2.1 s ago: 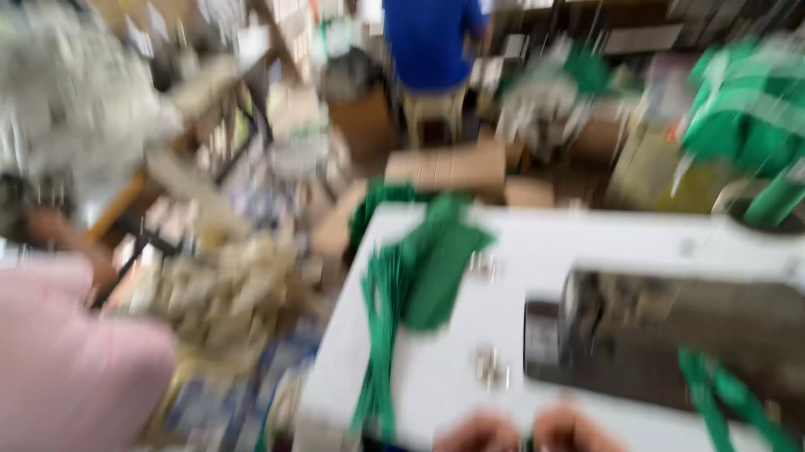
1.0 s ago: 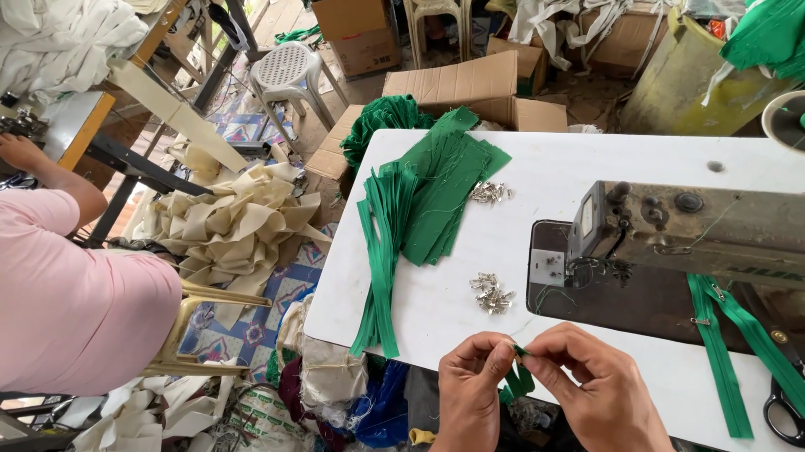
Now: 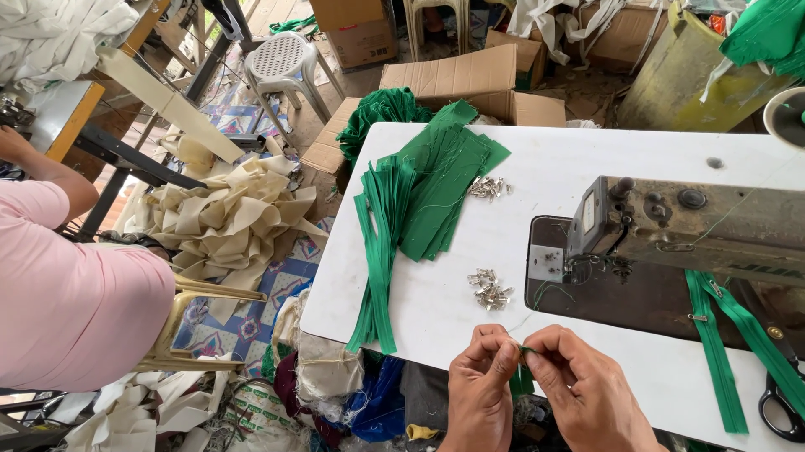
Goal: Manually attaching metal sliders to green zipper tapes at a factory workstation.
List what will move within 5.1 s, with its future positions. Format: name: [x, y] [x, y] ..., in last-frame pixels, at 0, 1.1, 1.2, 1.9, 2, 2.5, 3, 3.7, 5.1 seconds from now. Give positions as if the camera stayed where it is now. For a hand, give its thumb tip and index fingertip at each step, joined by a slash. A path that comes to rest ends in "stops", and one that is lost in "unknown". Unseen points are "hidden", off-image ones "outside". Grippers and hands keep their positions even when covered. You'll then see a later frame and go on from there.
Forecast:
green zipper tape: [521, 374] [530, 378] [531, 378] [526, 372] [527, 373] [532, 365] [529, 371] [500, 372] [507, 377]
metal zipper slider: [522, 349] [528, 352] [530, 353] [525, 352] [525, 351] [534, 350] [537, 351] [542, 359] [534, 371]
left hand: [513, 344]/[515, 347] [521, 355]/[531, 336] [525, 361]/[529, 337] [518, 353]/[504, 335] [519, 353]/[504, 339] [527, 350]/[512, 326] [529, 351]/[512, 333] [537, 362]/[490, 305] [534, 383]/[480, 293]
right hand: [531, 355]/[524, 357] [538, 361]/[535, 359] [542, 361]/[538, 357] [534, 358]/[533, 359] [535, 359]/[533, 359] [542, 360]/[538, 351] [542, 359]/[542, 358] [549, 363]/[547, 367] [544, 374]/[525, 366]

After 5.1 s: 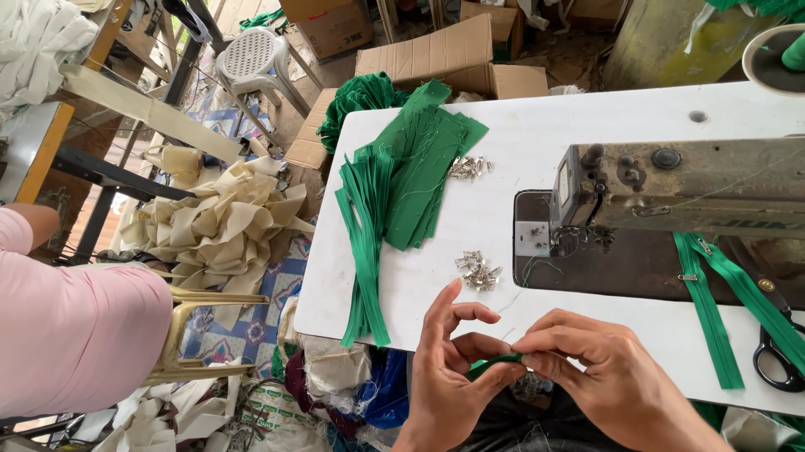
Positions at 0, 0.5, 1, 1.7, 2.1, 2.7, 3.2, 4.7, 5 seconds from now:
green zipper tape: [492, 364] [490, 363] [486, 348] [493, 351] [499, 361] [498, 371] [496, 365] stops
left hand: [519, 367]/[457, 282] [519, 363]/[465, 278] [507, 348]/[463, 275] [513, 356]/[467, 279] [516, 351]/[483, 290] [518, 353]/[481, 294] [526, 358]/[494, 299] [521, 358]/[494, 308] [525, 359]/[491, 314]
right hand: [528, 357]/[510, 350] [526, 354]/[534, 355] [525, 360]/[521, 347] [527, 357]/[532, 366] [535, 354]/[537, 363] [536, 357]/[519, 330] [532, 354]/[539, 354] [535, 354]/[541, 358] [543, 349]/[544, 353]

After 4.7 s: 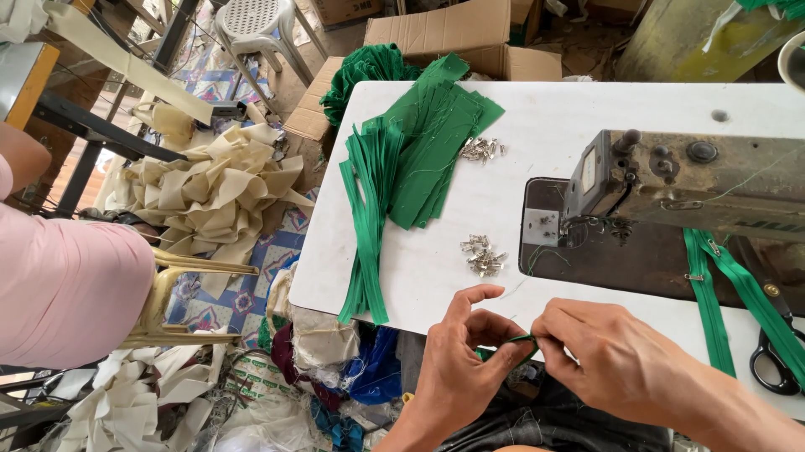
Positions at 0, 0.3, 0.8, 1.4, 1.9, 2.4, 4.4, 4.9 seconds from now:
green zipper tape: [501, 347] [501, 348] [501, 340] [502, 347] [539, 323] [618, 311] hidden hidden
metal zipper slider: hidden [534, 336] [529, 334] [526, 341] [512, 343] [533, 354] hidden hidden
left hand: [527, 344]/[502, 293] [532, 345]/[500, 298] [529, 340]/[517, 332] [526, 347]/[517, 358] [512, 350]/[505, 362] [521, 359]/[514, 369] [362, 210]/[346, 217] [343, 182]/[342, 183]
right hand: [539, 341]/[545, 345] [547, 336]/[548, 341] [546, 336]/[553, 344] [540, 345]/[546, 350] [594, 311]/[596, 308] [750, 277]/[741, 269] [597, 308]/[596, 298] [529, 314]/[527, 296]

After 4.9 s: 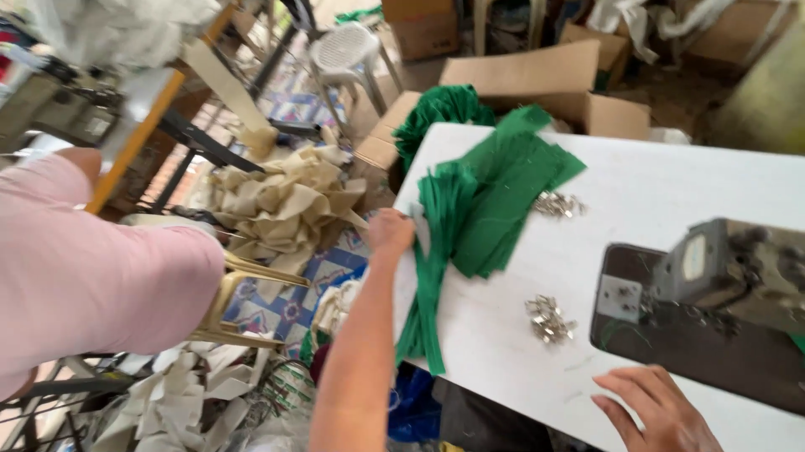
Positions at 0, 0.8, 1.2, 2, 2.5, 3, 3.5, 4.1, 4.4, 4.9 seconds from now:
green zipper tape: [415, 282] [505, 370] [515, 374] [534, 416] [543, 409] [528, 419] [509, 399] [512, 411] [547, 402] [548, 376]
metal zipper slider: hidden [541, 303] [541, 291] [543, 290] [543, 290] [543, 290] [542, 287] [558, 307] [556, 355] [565, 383]
left hand: [405, 222]/[404, 221] [503, 345]/[503, 332] [514, 340]/[515, 330] [538, 381]/[539, 380] [534, 370]/[540, 371] [535, 383]/[535, 384] [513, 378]/[514, 391] [513, 362]/[513, 375] [546, 360]/[554, 365] [557, 373]/[553, 370]
right hand: [595, 398]/[594, 377] [545, 289]/[551, 302] [548, 284]/[547, 288] [544, 385]/[555, 396] [548, 378]/[548, 386] [542, 390]/[543, 396] [555, 283]/[542, 288] [566, 309]/[552, 300] [568, 365]/[562, 350] [572, 392]/[568, 375]

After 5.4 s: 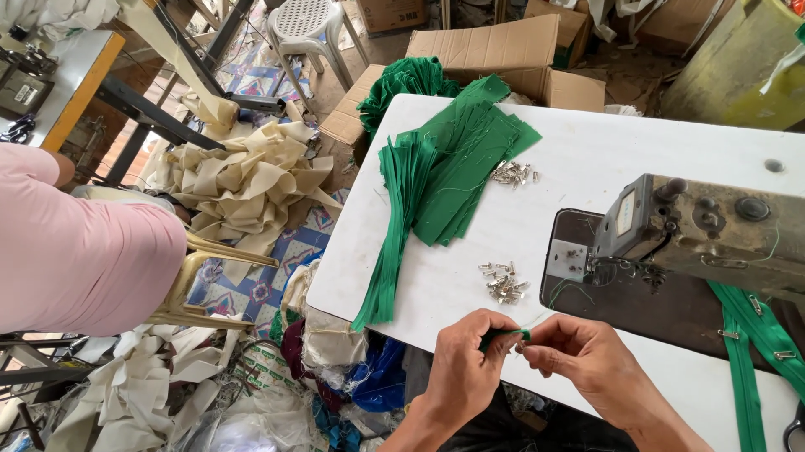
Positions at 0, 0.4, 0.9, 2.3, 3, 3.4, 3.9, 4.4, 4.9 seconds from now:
green zipper tape: [502, 336] [505, 336] [508, 346] [506, 346] [504, 342] [504, 344] [509, 348] stops
metal zipper slider: [519, 347] [526, 343] [541, 339] [536, 336] [531, 335] [531, 338] [536, 344] [541, 343] [549, 338]
left hand: [517, 334]/[515, 330] [522, 333]/[522, 333] [527, 345]/[524, 348] [526, 340]/[525, 346] [525, 338]/[525, 343] [526, 339]/[525, 345] [530, 346]/[527, 352] stops
right hand: [526, 348]/[518, 347] [529, 355]/[526, 342] [553, 340]/[546, 338] [545, 347]/[550, 351] [540, 349]/[546, 347] [538, 354]/[544, 348] [542, 356]/[545, 360] [550, 353]/[546, 356] [560, 346]/[559, 343]

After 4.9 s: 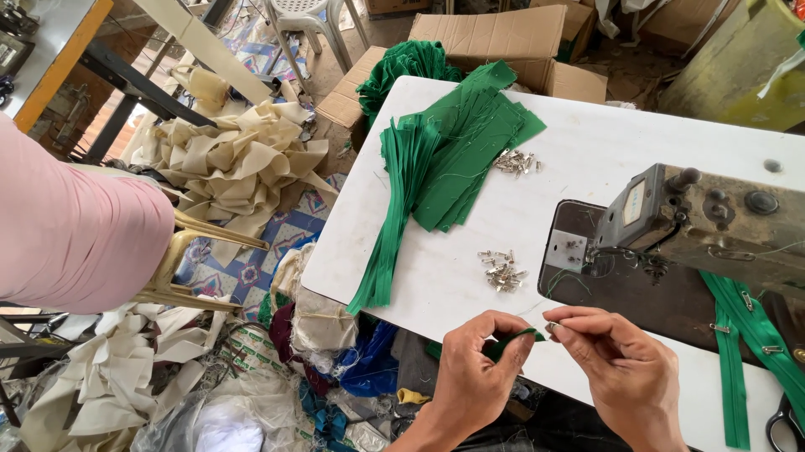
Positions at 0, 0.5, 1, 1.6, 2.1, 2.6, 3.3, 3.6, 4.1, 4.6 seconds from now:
metal zipper slider: [551, 326] [541, 328] [546, 334] [541, 340] [542, 340] [539, 340] [538, 340] [535, 337] [523, 330] [528, 331]
right hand: [561, 334]/[561, 331] [551, 340]/[550, 340] [557, 341]/[557, 346] [554, 344]/[552, 349] [553, 343]/[552, 347] [549, 345]/[547, 348] [547, 348]/[545, 347] [544, 347]/[545, 344] [522, 351]/[525, 338] [535, 347]/[532, 328]

